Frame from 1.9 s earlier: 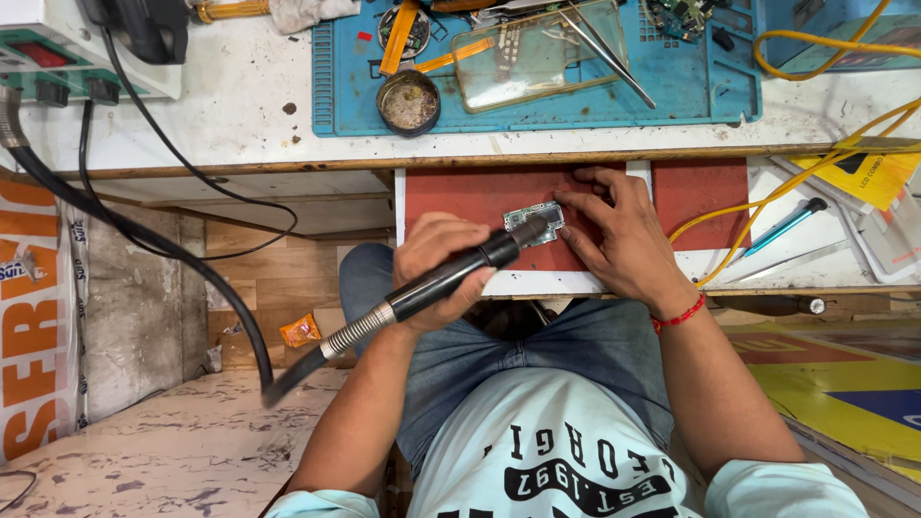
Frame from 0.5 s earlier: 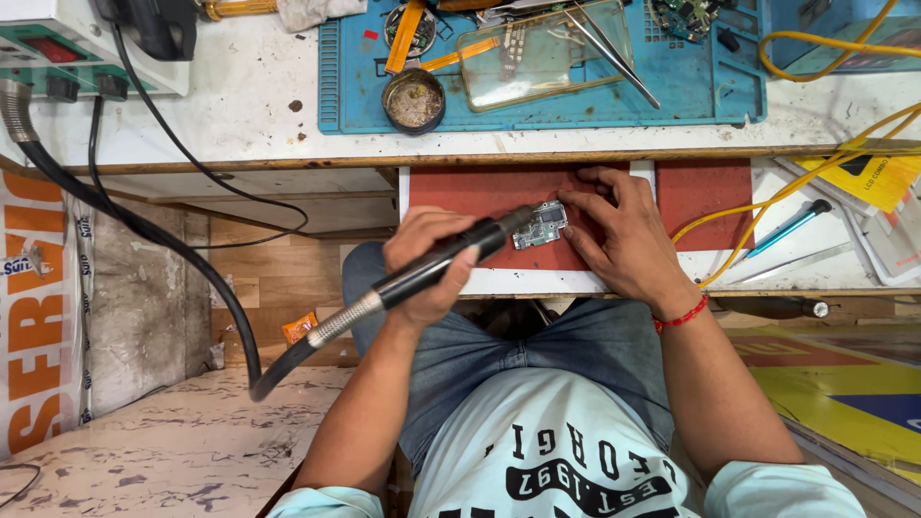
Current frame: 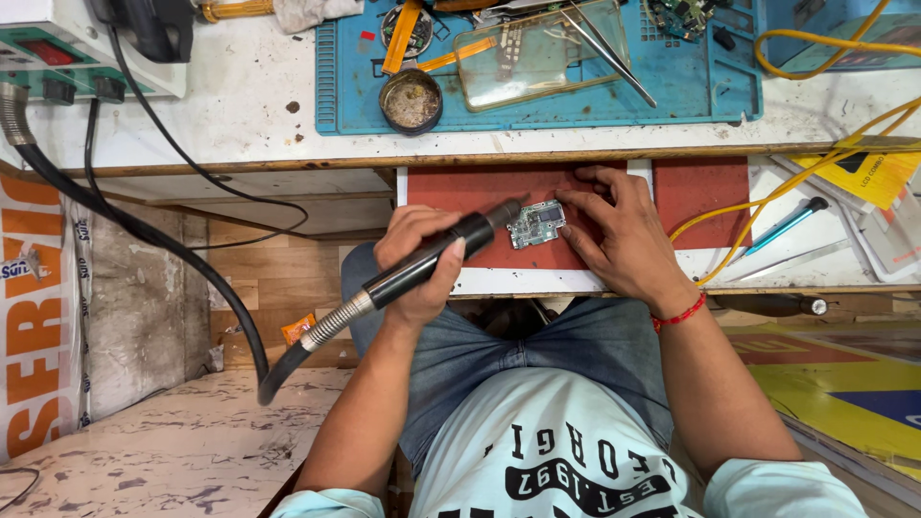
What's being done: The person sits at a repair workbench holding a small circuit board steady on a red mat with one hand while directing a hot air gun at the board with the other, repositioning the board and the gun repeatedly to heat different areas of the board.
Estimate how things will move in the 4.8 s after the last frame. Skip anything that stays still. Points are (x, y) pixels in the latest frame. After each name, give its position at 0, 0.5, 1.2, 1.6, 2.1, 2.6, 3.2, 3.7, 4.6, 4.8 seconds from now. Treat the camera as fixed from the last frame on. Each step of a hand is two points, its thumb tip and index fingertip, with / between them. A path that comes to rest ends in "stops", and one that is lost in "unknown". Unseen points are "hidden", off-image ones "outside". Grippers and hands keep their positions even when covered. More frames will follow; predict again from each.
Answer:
black hot air gun with hose: (426, 260) (425, 268) (431, 279) (416, 276) (422, 281) (408, 272) (424, 274) (434, 267) (445, 275) (414, 271)
left hand: (468, 252)/(463, 227) (469, 258)/(463, 232) (466, 259)/(461, 236) (451, 257)/(446, 236) (455, 258)/(451, 238) (443, 252)/(440, 233) (462, 255)/(457, 231) (476, 254)/(467, 226) (482, 263)/(476, 235) (451, 251)/(452, 234)

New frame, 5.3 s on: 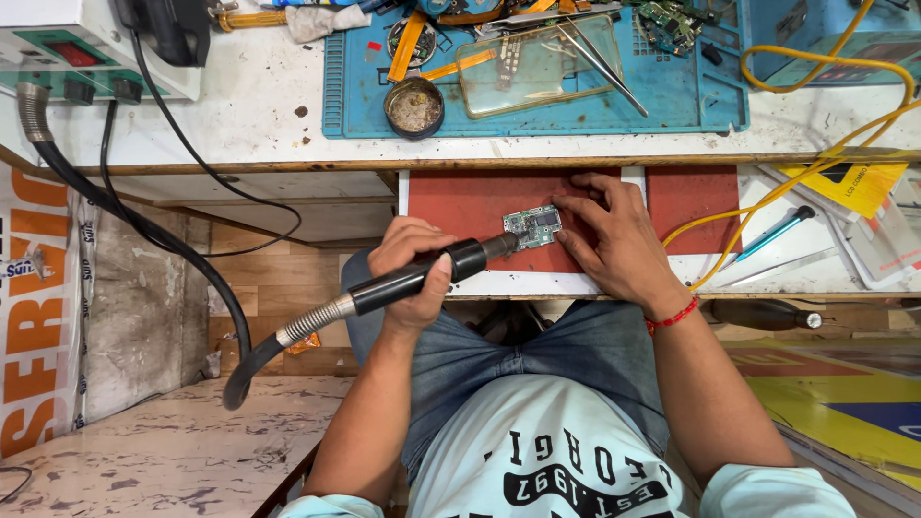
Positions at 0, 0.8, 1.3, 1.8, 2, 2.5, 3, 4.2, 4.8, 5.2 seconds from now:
black hot air gun with hose: (414, 279) (419, 290) (419, 280) (412, 266) (418, 273) (424, 281) (427, 279) (429, 271) (436, 277) (421, 281)
left hand: (449, 257)/(446, 241) (452, 267)/(448, 246) (453, 262)/(450, 242) (442, 246)/(442, 229) (451, 257)/(447, 237) (459, 264)/(454, 241) (462, 260)/(455, 237) (464, 248)/(458, 229) (478, 264)/(470, 241) (459, 267)/(454, 243)

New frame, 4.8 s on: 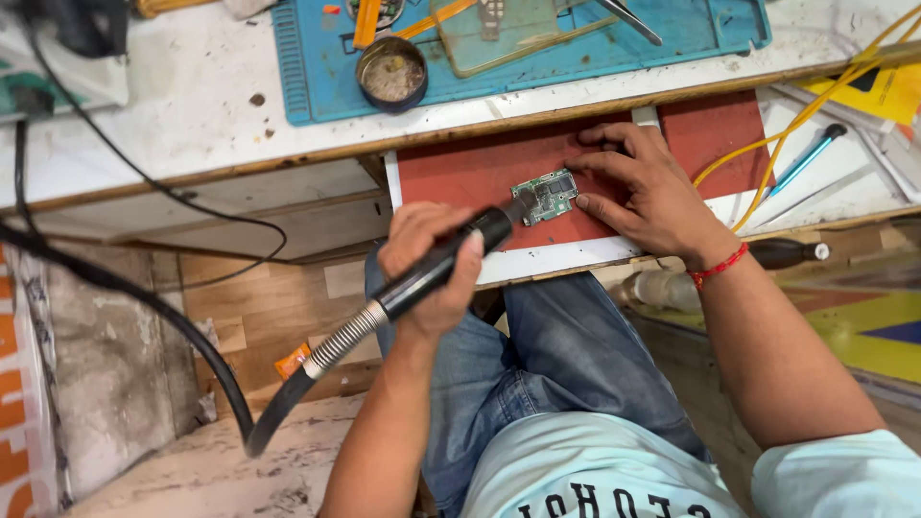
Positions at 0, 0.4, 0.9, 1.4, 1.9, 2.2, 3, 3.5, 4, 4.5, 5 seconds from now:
black hot air gun with hose: (439, 268) (423, 275) (412, 271) (398, 270) (405, 259) (412, 273) (422, 281) (421, 286) (405, 274) (389, 251) (405, 281)
small green circuit board: (545, 197) (549, 204) (531, 197) (512, 199) (514, 195) (518, 196) (522, 209) (522, 211) (518, 213) (509, 198) (517, 209)
left hand: (484, 245)/(471, 220) (464, 251)/(453, 225) (454, 245)/(445, 221) (435, 250)/(436, 227) (444, 235)/(437, 214) (447, 243)/(439, 219) (463, 252)/(444, 223) (462, 259)/(445, 232) (442, 245)/(427, 223) (420, 220)/(417, 208) (444, 251)/(431, 229)
right hand: (581, 203)/(570, 163) (580, 210)/(569, 166) (563, 203)/(560, 170) (550, 203)/(530, 171) (552, 199)/(530, 165) (557, 198)/(540, 167) (558, 210)/(535, 178) (559, 212)/(538, 178) (554, 212)/(537, 181) (545, 196)/(529, 165) (553, 207)/(535, 173)

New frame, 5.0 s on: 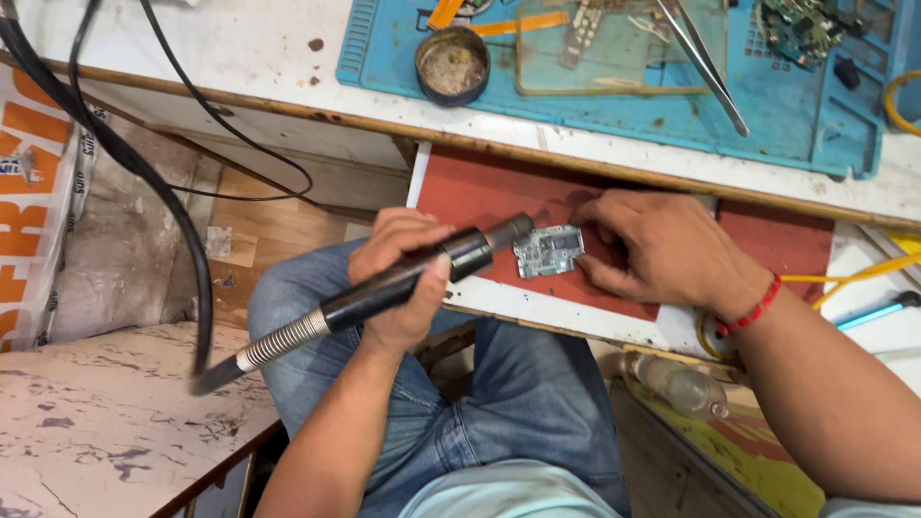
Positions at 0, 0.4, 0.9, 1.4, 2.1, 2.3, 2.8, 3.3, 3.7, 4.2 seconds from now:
black hot air gun with hose: (403, 282) (405, 258) (407, 287) (411, 300) (406, 308) (408, 317) (390, 312) (397, 304) (407, 314) (411, 313)
left hand: (453, 268)/(450, 240) (453, 247)/(454, 222) (453, 265)/(447, 236) (459, 278)/(452, 246) (451, 282)/(445, 252) (454, 296)/(454, 263) (434, 284)/(433, 260) (443, 282)/(436, 253) (453, 298)/(450, 265) (459, 297)/(454, 261)

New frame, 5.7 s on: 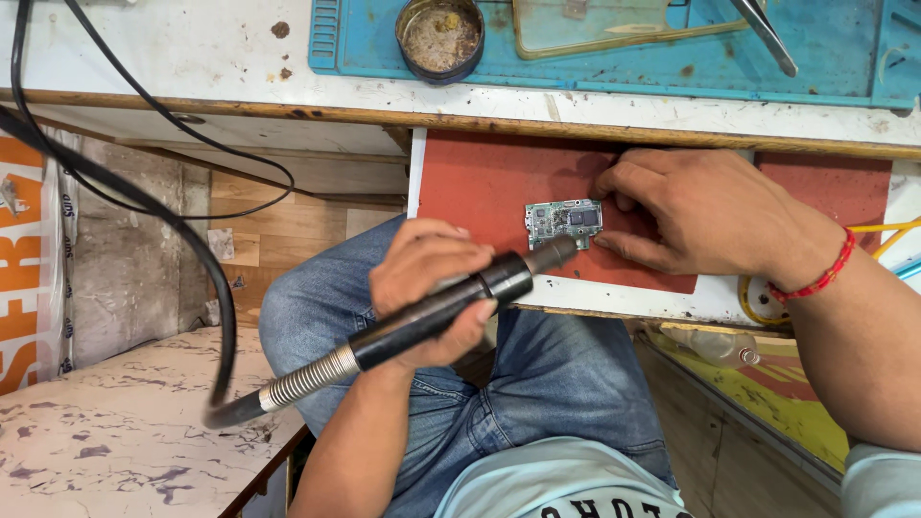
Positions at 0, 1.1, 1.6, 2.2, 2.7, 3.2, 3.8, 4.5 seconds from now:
black hot air gun with hose: (436, 314) (400, 301) (418, 315) (398, 313) (403, 324) (421, 316) (414, 266) (434, 260)
left hand: (488, 294)/(476, 252) (449, 276)/(440, 246) (462, 282)/(452, 255) (447, 289)/(443, 262) (445, 288)/(440, 260) (469, 284)/(457, 248) (464, 246)/(463, 218) (490, 246)/(480, 212)
right hand: (597, 249)/(601, 195) (605, 246)/(601, 197) (602, 243)/(597, 196) (604, 243)/(598, 197) (603, 245)/(597, 197) (603, 245)/(602, 199) (620, 238)/(601, 193) (626, 238)/(611, 189)

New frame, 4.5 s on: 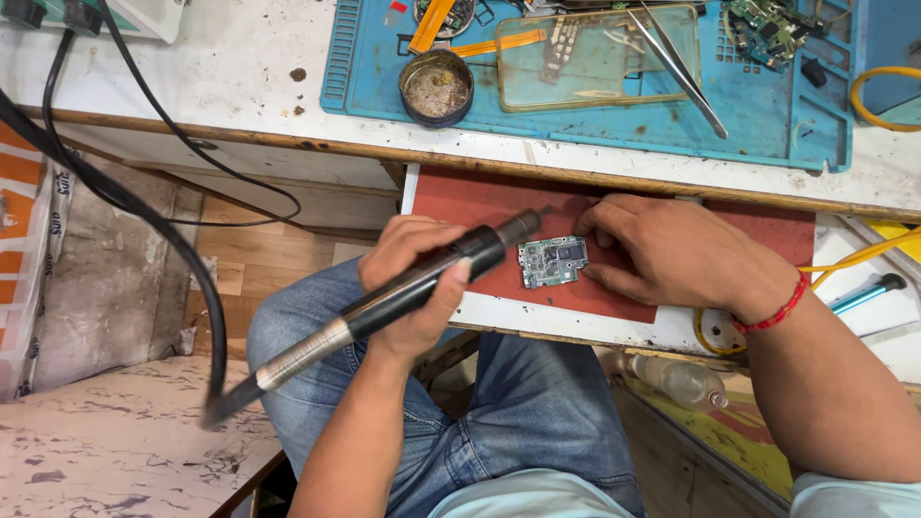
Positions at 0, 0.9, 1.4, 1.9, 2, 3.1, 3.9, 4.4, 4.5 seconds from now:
black hot air gun with hose: (422, 285) (438, 303) (429, 305) (429, 312) (444, 322) (416, 321) (409, 308) (408, 307) (417, 320)
left hand: (473, 273)/(465, 243) (486, 290)/(478, 258) (481, 294)/(476, 261) (487, 303)/(480, 267) (491, 306)/(485, 270) (466, 300)/(461, 275) (457, 286)/(451, 264) (459, 288)/(455, 266) (463, 295)/(459, 272)

